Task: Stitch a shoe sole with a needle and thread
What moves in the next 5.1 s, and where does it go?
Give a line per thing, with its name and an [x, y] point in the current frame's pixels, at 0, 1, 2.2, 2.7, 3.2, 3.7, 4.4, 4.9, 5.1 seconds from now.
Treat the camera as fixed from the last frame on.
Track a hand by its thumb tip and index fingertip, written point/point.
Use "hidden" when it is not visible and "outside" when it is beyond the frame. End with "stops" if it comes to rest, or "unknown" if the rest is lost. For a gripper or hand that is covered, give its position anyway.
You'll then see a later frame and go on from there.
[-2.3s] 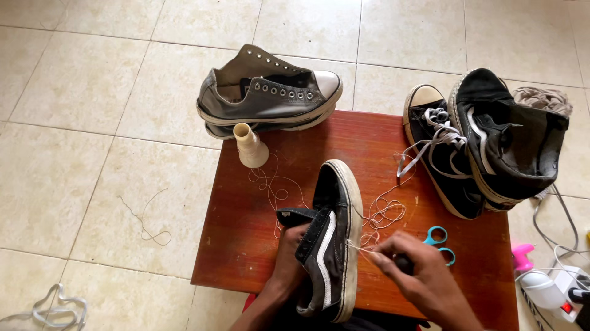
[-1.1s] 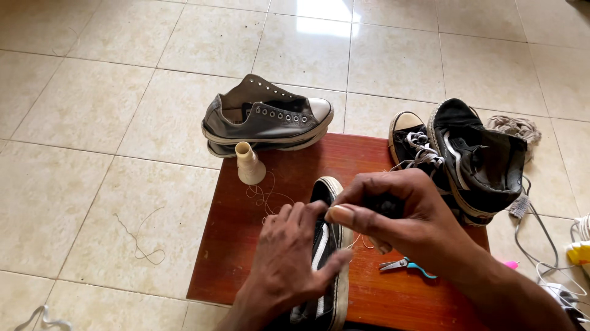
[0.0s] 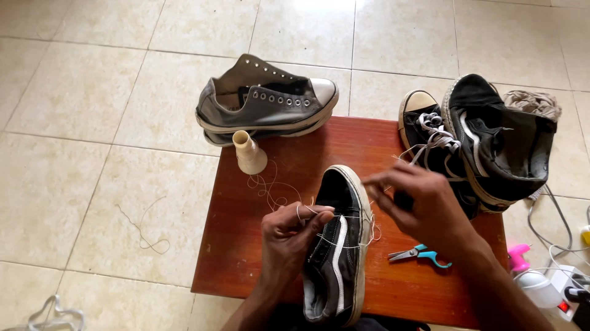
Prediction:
black-handled stitching awl: [402, 199] [346, 195] [435, 225] [394, 227] [419, 219] [462, 202] [339, 248] [425, 254] [432, 263]
white stitching thread: [350, 230] [361, 247] [348, 236] [341, 225] [348, 218] [355, 196] [325, 210] [355, 215] [362, 214]
left hand: [330, 215]/[331, 213] [348, 234]/[346, 216] [317, 213]/[318, 208] [309, 209]/[309, 205] [308, 209]/[309, 203] [307, 210]/[308, 207] [315, 212]/[317, 207] [296, 218]/[308, 209] [282, 229]/[294, 207]
right hand: [369, 194]/[364, 187] [307, 208]/[304, 208] [416, 227]/[411, 241] [359, 230]/[355, 217] [388, 210]/[388, 215] [446, 180]/[445, 193] [323, 248]/[334, 244] [407, 227]/[404, 236] [419, 238]/[416, 248]

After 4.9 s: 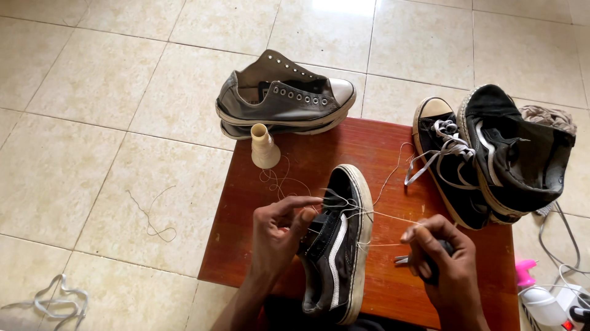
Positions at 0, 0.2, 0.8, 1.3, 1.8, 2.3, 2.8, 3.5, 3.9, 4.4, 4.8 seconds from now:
black-handled stitching awl: [437, 257] [442, 267] [435, 260] [430, 254] [425, 251] [430, 251] [439, 258] [446, 253] [439, 253] [436, 257] [443, 250]
white stitching thread: [369, 213] [375, 214] [371, 216] [371, 216] [375, 222] stops
left hand: [312, 211]/[322, 204] [295, 222]/[309, 201] [277, 223]/[264, 196] [302, 255]/[299, 253] [327, 235]/[335, 231] [335, 242]/[336, 232] [333, 259]/[323, 261] [295, 235]/[288, 247] [313, 255]/[324, 242] [336, 253]/[326, 260] [333, 244]/[322, 263]
right hand: [420, 230]/[416, 239] [431, 241]/[426, 252] [407, 243]/[407, 253] [393, 241]/[392, 249] [387, 239]/[389, 249] [392, 238]/[391, 247] [401, 243]/[398, 254] [410, 235]/[404, 246] [399, 238]/[397, 248] [393, 245]/[395, 254] [404, 234]/[402, 241]

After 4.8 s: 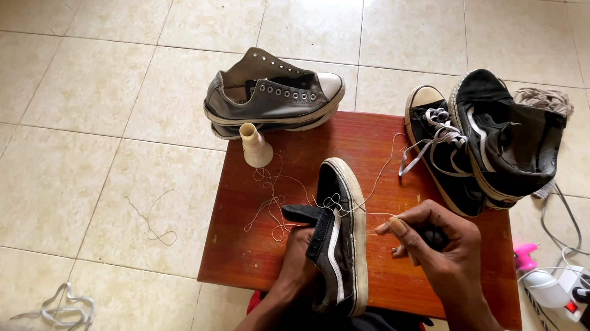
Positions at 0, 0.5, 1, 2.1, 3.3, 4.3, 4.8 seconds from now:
black-handled stitching awl: [432, 237] [446, 231] [441, 233] [389, 252] [383, 250] [375, 245] [356, 233]
white stitching thread: [365, 212] [369, 207] [381, 197] stops
left hand: [329, 238]/[318, 257] [328, 238]/[312, 249] [327, 238]/[312, 251] [281, 214]/[328, 221] [332, 239]/[335, 228] stops
right hand: [393, 223]/[392, 230] [410, 212]/[404, 221] [410, 221]/[420, 214] [358, 250]/[372, 226] [363, 248]/[359, 237] [363, 241]/[368, 240] [359, 235]/[366, 233]

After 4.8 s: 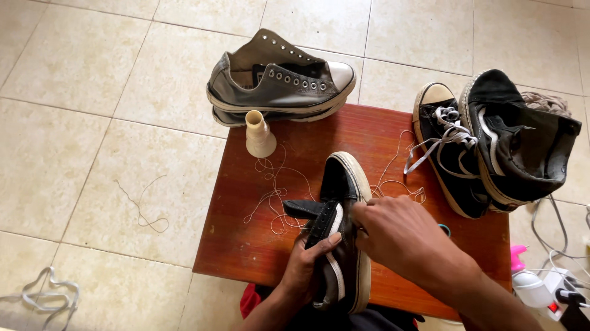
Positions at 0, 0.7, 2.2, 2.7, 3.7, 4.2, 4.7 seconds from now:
black low-top sneaker with white stripe: [340, 232] [362, 230] [356, 236] [365, 235] [362, 231] [361, 232] [367, 232]
black-handled stitching awl: [363, 230] [412, 231] [402, 249] [402, 256] [401, 258] [408, 258] [424, 275]
white stitching thread: [389, 188] [389, 188] [373, 278] [329, 217] [313, 215] [311, 212] [320, 214]
left hand: [339, 234]/[342, 223] [343, 236]/[339, 226] [348, 288]/[341, 288] [370, 259]/[367, 255] [361, 250]/[365, 237] [347, 249]/[344, 250] [354, 249]/[353, 256]
right hand: [366, 232]/[374, 229] [394, 233]/[401, 235] [384, 252]/[385, 251] [383, 256]/[382, 253] [383, 253]/[383, 253] [386, 255]/[402, 260] [396, 280]/[419, 279]

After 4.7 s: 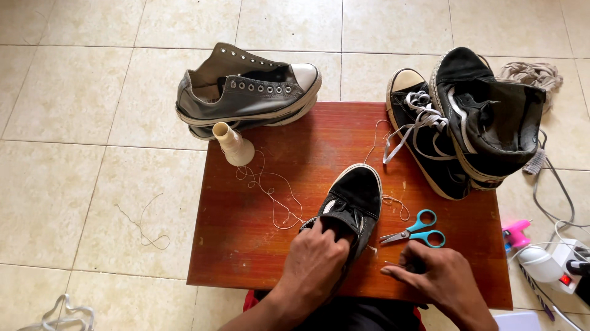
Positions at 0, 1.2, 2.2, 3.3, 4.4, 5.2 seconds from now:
black low-top sneaker with white stripe: [350, 228] [339, 233] [345, 229] [338, 230] [313, 225] [309, 229]
black-handled stitching awl: [412, 264] [411, 263] [395, 254] [427, 263] [370, 248] [409, 248]
white stitching thread: [293, 217] [313, 218] [290, 216] [381, 244] [344, 229] [345, 238]
left hand: [336, 246]/[336, 253] [295, 212]/[266, 223] [333, 246]/[332, 252] [309, 243]/[317, 233] [303, 219]/[295, 237] [299, 222]/[286, 229]
right hand: [385, 272]/[408, 268] [392, 259]/[396, 263] [373, 249]/[372, 245] [423, 242]/[418, 255] [346, 241]/[348, 223] [380, 249]/[388, 259]

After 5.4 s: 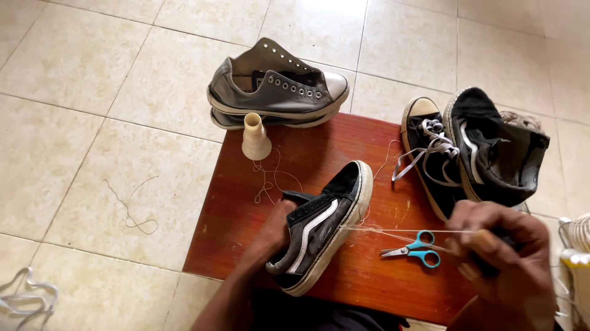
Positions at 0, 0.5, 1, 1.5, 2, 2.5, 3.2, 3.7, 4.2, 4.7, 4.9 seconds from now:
black-handled stitching awl: [491, 253] [533, 227] [425, 227] [410, 239] [375, 228] [515, 270] [428, 245] [397, 232] [440, 241] [380, 222] [403, 226]
white stitching thread: [387, 233] [392, 219] [383, 213] [381, 218] [356, 223] [397, 237] [382, 209] [374, 214] [395, 210] [360, 220] [371, 216]
left hand: [311, 223]/[301, 225] [310, 220]/[302, 226] [316, 215]/[306, 221] [317, 212]/[311, 219] [314, 217]/[306, 221] stops
right hand: [477, 235]/[468, 242] [513, 210]/[535, 154] [400, 213]/[410, 200] [379, 232]/[379, 236] [360, 227]/[363, 219] [506, 276]/[491, 272] [408, 238]/[411, 245] [372, 222]/[376, 214] [408, 230]/[411, 236] [363, 218]/[365, 214] [375, 220]/[375, 222]

